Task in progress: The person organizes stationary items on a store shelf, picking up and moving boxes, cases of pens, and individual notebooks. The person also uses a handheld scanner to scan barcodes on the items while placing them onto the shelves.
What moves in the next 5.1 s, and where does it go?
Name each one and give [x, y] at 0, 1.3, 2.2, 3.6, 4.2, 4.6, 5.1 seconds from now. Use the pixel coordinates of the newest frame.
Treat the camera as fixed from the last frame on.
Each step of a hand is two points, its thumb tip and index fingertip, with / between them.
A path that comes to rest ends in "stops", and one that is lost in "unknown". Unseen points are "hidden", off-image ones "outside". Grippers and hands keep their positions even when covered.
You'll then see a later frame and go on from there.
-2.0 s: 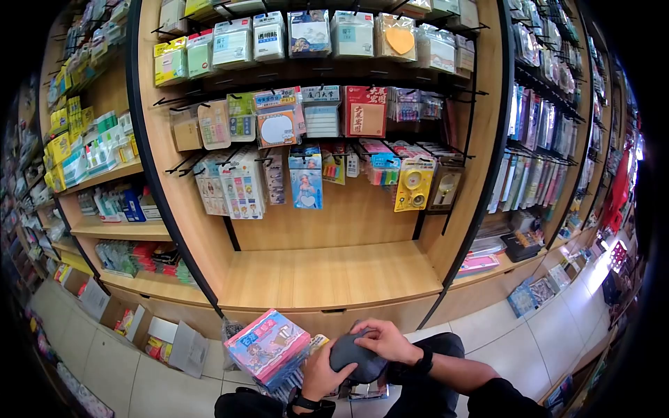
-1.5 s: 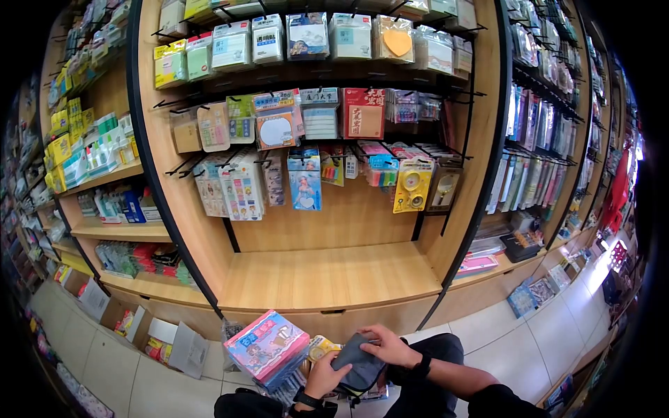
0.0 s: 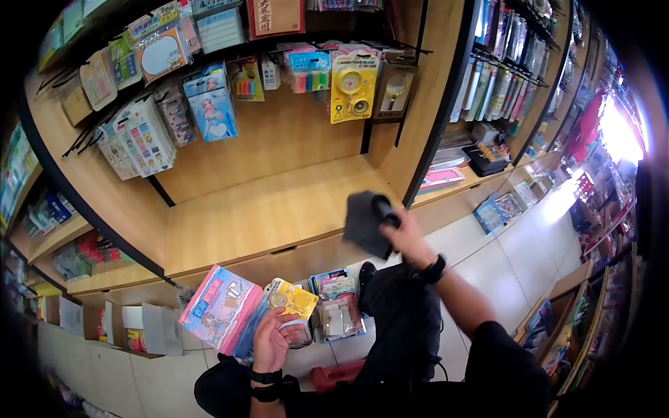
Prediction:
gray cleaning cloth with yellow trim: [368, 223] [345, 209] [381, 197] [384, 202] [353, 155] [365, 169] [391, 207]
right hand: [385, 227]/[383, 207] [349, 224]/[345, 212] [393, 210]/[378, 200] [387, 211]/[386, 200] [361, 157]/[350, 150] [371, 177]/[369, 171] [405, 208]/[396, 205]

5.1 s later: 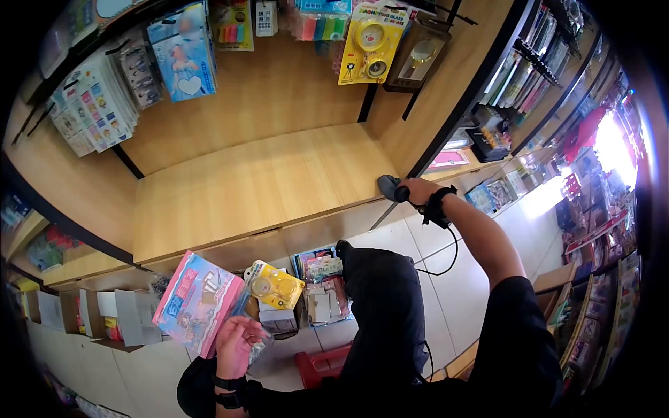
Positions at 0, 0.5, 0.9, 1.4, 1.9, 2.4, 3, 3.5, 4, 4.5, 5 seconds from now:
gray cleaning cloth with yellow trim: [393, 188] [379, 129] [385, 180] [370, 146] [353, 129] [272, 143] [144, 181] [136, 212] [141, 245] [251, 204] [384, 180]
left hand: [238, 322]/[245, 319] [241, 321]/[247, 315] [234, 316]/[243, 311] [230, 316]/[237, 313] [243, 315]/[249, 312] [226, 313]/[231, 307] [181, 319]/[190, 316] [190, 322]/[195, 314] [193, 320]/[197, 311] [189, 313]/[193, 307] [201, 315]/[206, 309]
right hand: [410, 191]/[399, 186] [394, 144]/[384, 126] [383, 192]/[384, 188] [367, 151]/[369, 144] [345, 130]/[348, 125] [262, 147]/[268, 140] [146, 192]/[144, 185] [142, 219]/[134, 215] [150, 258]/[139, 254] [262, 222]/[241, 214] [388, 199]/[373, 186]

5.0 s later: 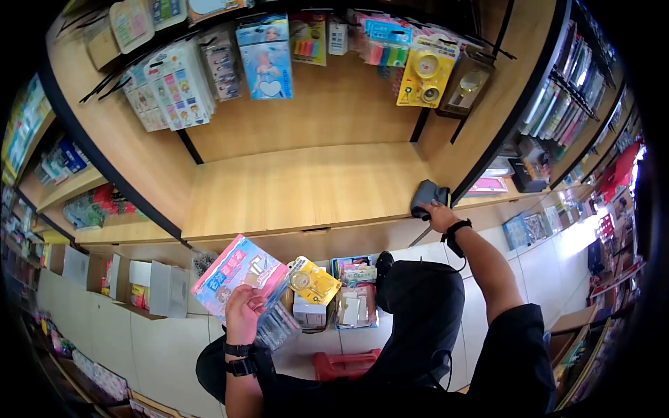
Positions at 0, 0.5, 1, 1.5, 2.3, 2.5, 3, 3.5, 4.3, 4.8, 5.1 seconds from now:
gray cleaning cloth with yellow trim: [430, 199] [425, 175] [412, 147] [381, 152] [223, 163] [202, 170] [192, 209] [254, 185] [410, 171] [270, 165] [217, 192]
left hand: [245, 288]/[251, 284] [247, 286]/[253, 284] [265, 283]/[271, 282] [311, 309]/[318, 300] [286, 305]/[293, 299] [260, 294]/[269, 292] [281, 302]/[285, 293] [283, 294]/[287, 285] [284, 294]/[291, 288] [278, 299]/[284, 292] [276, 298]/[280, 289]
right hand: [431, 217]/[419, 203] [423, 189]/[417, 179] [410, 160]/[405, 150] [381, 161]/[376, 151] [227, 177]/[219, 169] [206, 183]/[198, 176] [196, 225]/[187, 220] [259, 201]/[246, 194] [408, 182]/[401, 171] [269, 179]/[262, 173] [217, 205]/[210, 201]

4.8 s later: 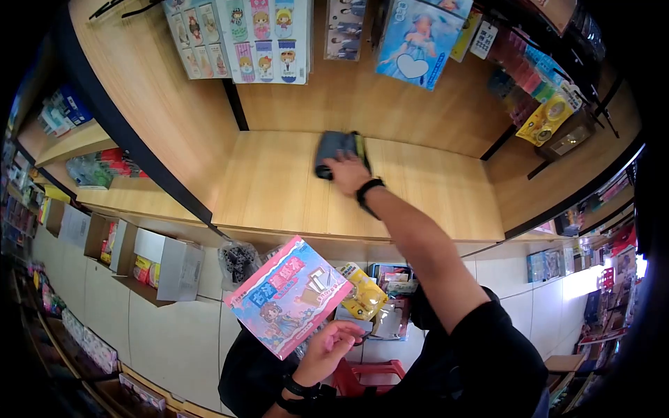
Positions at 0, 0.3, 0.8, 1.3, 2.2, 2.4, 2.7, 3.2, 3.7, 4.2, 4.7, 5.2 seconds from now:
gray cleaning cloth with yellow trim: [340, 154] [266, 174] [437, 162] [482, 165] [474, 229] [434, 224] [360, 233] [315, 220] [267, 214] [222, 213] [344, 200] [490, 201]
left hand: [352, 335]/[358, 326] [348, 334]/[353, 322] [363, 328]/[365, 321] [373, 319]/[372, 315] [363, 351]/[371, 343] [358, 349]/[364, 340] [347, 347]/[353, 337] [347, 348]/[353, 336] [311, 330]/[302, 308] [307, 326]/[293, 307] [313, 324]/[298, 307] [314, 319]/[302, 308]
right hand: [336, 171]/[326, 160] [264, 192]/[254, 184] [432, 179]/[425, 162] [480, 173]/[474, 160] [458, 236]/[463, 223] [419, 240]/[421, 220] [361, 258]/[345, 242] [343, 235]/[317, 235] [294, 223]/[277, 231] [241, 222]/[222, 225] [365, 218]/[340, 210] [487, 212]/[481, 197]

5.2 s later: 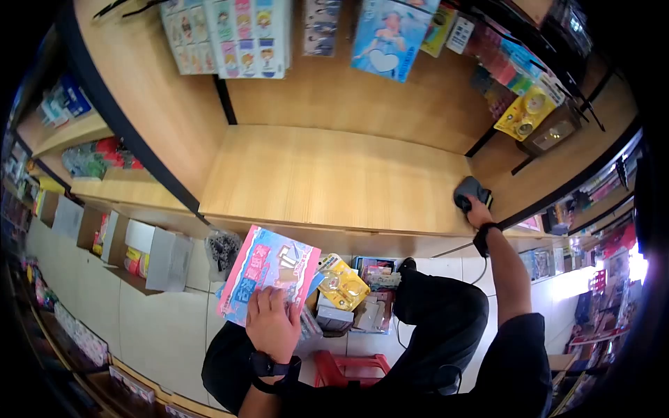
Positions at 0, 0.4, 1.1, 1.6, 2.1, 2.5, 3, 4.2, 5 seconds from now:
gray cleaning cloth with yellow trim: [473, 195] [362, 155] [391, 199] [471, 196] [329, 143] [252, 135] [233, 134] [394, 200] [533, 213]
left hand: [291, 303]/[279, 291] [297, 302]/[288, 287] [307, 304]/[304, 290] [335, 310]/[336, 306] [334, 319]/[331, 312] [321, 325]/[317, 315] [313, 332]/[308, 319] [331, 318]/[330, 311] [331, 315]/[333, 310]
right hand: [470, 206]/[464, 192] [357, 170]/[347, 159] [400, 222]/[383, 208] [469, 213]/[462, 194] [334, 163]/[320, 147] [262, 149]/[246, 143] [238, 145]/[225, 140] [399, 225]/[385, 208] [544, 215]/[539, 194]

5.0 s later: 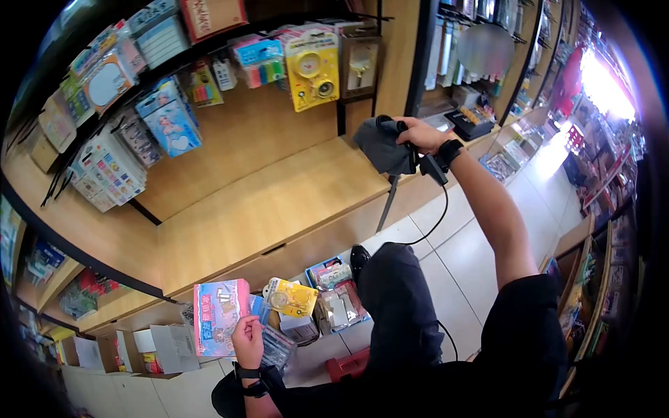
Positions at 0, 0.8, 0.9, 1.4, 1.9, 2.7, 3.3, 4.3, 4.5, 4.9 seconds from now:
gray cleaning cloth with yellow trim: [385, 144] [416, 264] [409, 261] [390, 266] hidden hidden hidden hidden hidden hidden
pink cartoon stationery box: [222, 318] [222, 318] [222, 318] [222, 318] [222, 318] [222, 318] [222, 318] [176, 323] [180, 327] [176, 320]
left hand: [256, 320]/[257, 316] [285, 331]/[288, 331] [287, 330]/[289, 331] [290, 323]/[292, 324] [288, 336]/[290, 336] [288, 339]/[292, 337] [250, 351]/[257, 349] [201, 374]/[208, 364] [196, 377]/[203, 368] [195, 361]/[203, 352]
right hand: [396, 138]/[382, 125] [419, 259]/[419, 258] [414, 257]/[413, 254] [396, 268]/[396, 267] [414, 231]/[411, 234] [240, 293]/[265, 302] [294, 300]/[288, 293] [296, 291]/[292, 289] [297, 294]/[293, 291] [259, 292]/[260, 288]

